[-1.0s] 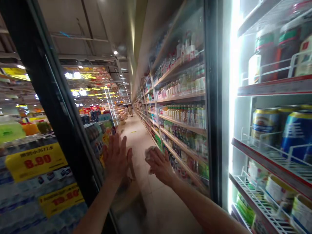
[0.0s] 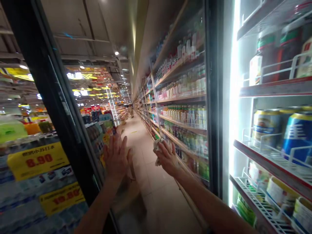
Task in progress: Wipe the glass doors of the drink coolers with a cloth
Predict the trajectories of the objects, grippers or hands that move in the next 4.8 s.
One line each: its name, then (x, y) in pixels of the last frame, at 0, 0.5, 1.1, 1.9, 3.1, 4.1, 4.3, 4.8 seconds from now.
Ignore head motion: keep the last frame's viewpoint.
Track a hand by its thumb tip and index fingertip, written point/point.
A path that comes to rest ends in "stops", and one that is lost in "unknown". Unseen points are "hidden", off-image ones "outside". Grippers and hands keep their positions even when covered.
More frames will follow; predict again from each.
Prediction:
crumpled white cloth: (157, 148) (159, 151) (178, 135) (158, 136) (175, 130) (171, 118) (173, 109) (196, 106)
right hand: (164, 153)/(158, 147) (165, 155)/(159, 150) (178, 145)/(175, 137) (162, 146)/(157, 139) (172, 138)/(169, 129) (169, 128)/(167, 120) (167, 122)/(166, 113) (187, 112)/(190, 102)

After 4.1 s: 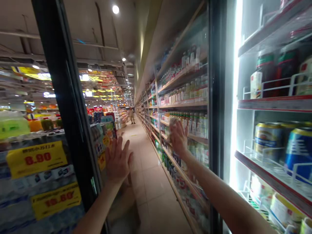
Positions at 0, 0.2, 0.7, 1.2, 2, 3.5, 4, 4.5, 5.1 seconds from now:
crumpled white cloth: (174, 125) (176, 117) (198, 115) (196, 112) (159, 114) (183, 108) (197, 122) (201, 137) (182, 142)
left hand: (132, 153)/(129, 142) (132, 152)/(129, 142) (131, 152)/(129, 142) (131, 152)/(129, 141) (132, 144)/(130, 131) (130, 136)/(127, 124) (132, 143)/(131, 131) (134, 143)/(131, 131) (137, 160)/(138, 150)
right hand: (171, 135)/(169, 126) (170, 129)/(169, 120) (189, 120)/(192, 111) (188, 116)/(190, 107) (160, 126)/(155, 117) (178, 116)/(179, 106) (187, 128)/(189, 119) (192, 141)/(195, 132) (176, 154)/(176, 144)

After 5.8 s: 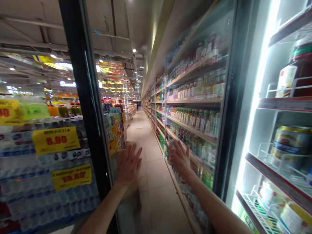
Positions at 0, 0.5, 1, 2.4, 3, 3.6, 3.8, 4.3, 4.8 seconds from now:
crumpled white cloth: (172, 147) (160, 151) (141, 148) (141, 119) (165, 100) (184, 107) (211, 112) (211, 119) (205, 128)
left hand: (139, 158)/(141, 148) (139, 158)/(142, 148) (124, 154)/(121, 143) (134, 123)/(131, 109) (134, 122)/(130, 108) (135, 122)/(131, 109) (135, 122)/(131, 108) (144, 131)/(144, 118) (148, 139)/(151, 128)
right hand: (174, 153)/(171, 147) (162, 156)/(157, 152) (149, 152)/(141, 147) (151, 123)/(142, 118) (172, 112)/(166, 105) (183, 120)/(180, 110) (200, 116)/(205, 105) (202, 122)/(206, 112) (195, 134)/(197, 125)

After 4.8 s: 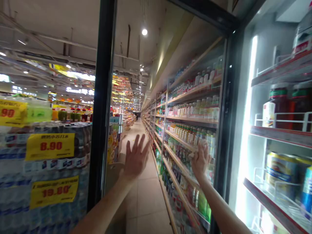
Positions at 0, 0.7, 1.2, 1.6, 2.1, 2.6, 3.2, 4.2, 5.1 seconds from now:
crumpled white cloth: (203, 148) (186, 162) (181, 174) (211, 171) (162, 155) (133, 135) (131, 153) (143, 200) (159, 178)
left hand: (149, 154)/(153, 144) (154, 166)/(158, 155) (154, 166)/(158, 155) (154, 167)/(158, 156) (166, 177)/(165, 158) (144, 145)/(142, 131) (133, 171)/(141, 159) (139, 200)/(148, 193) (155, 186)/(164, 177)
right hand: (193, 153)/(195, 144) (179, 173)/(180, 163) (176, 186)/(176, 174) (202, 175)/(205, 165) (159, 166)/(158, 153) (186, 136)/(188, 126) (186, 138)/(187, 129) (183, 143)/(185, 131) (183, 143)/(185, 132)

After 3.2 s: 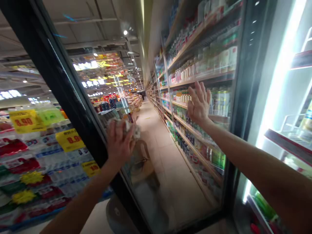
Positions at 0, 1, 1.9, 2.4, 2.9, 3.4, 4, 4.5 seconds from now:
crumpled white cloth: (129, 131) (157, 166) (167, 147) (169, 144) (174, 149) (165, 163) (160, 162) (149, 150)
left hand: (138, 146)/(141, 136) (154, 166)/(159, 160) (165, 154)/(171, 145) (166, 151)/(172, 143) (169, 151)/(177, 146) (161, 165)/(169, 162) (155, 163)/(162, 160) (147, 153)/(151, 146)
right hand: (189, 102)/(189, 90) (187, 108)/(188, 94) (187, 108)/(187, 95) (187, 107)/(188, 94) (186, 108)/(185, 96) (186, 110)/(184, 97) (186, 111)/(185, 98) (187, 113)/(185, 100)

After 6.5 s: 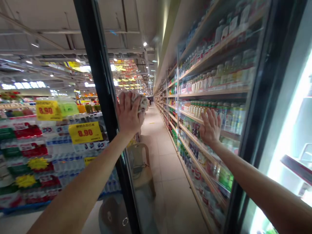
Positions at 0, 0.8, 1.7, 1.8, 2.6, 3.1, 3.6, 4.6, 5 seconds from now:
crumpled white cloth: (138, 103) (154, 111) (158, 115) (135, 93) (167, 124) (162, 119) (217, 101) (225, 67) (182, 76)
left hand: (147, 121)/(149, 107) (154, 124)/(160, 113) (157, 126)/(164, 114) (146, 111)/(148, 96) (162, 133)/(170, 123) (160, 128)/(160, 112) (150, 124)/(146, 110) stops
right hand: (201, 125)/(201, 114) (202, 126)/(202, 114) (203, 126)/(203, 114) (203, 126)/(204, 114) (202, 126)/(203, 114) (173, 129)/(168, 116) (206, 108)/(209, 98) (211, 76)/(215, 65) (183, 87)/(182, 74)

